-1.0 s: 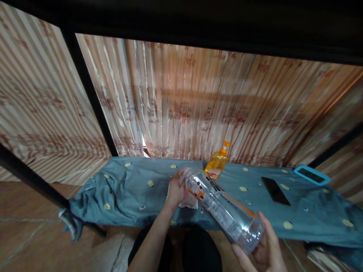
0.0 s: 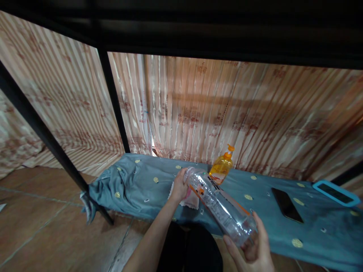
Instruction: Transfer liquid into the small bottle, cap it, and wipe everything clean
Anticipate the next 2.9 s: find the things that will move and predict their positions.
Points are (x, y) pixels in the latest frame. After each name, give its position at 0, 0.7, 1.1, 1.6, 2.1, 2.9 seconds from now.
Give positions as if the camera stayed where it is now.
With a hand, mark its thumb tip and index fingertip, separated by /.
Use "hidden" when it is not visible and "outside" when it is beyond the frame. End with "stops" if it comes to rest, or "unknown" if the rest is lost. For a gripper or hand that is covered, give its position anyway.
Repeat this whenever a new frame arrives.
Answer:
large clear plastic bottle with orange and silver label: (220, 206) (221, 202) (222, 202) (223, 202) (224, 203) (226, 209)
right hand: (227, 231)/(255, 214) (228, 230)/(253, 209) (232, 228)/(256, 207) (232, 232)/(255, 207) (234, 233)/(257, 210) (233, 240)/(260, 215)

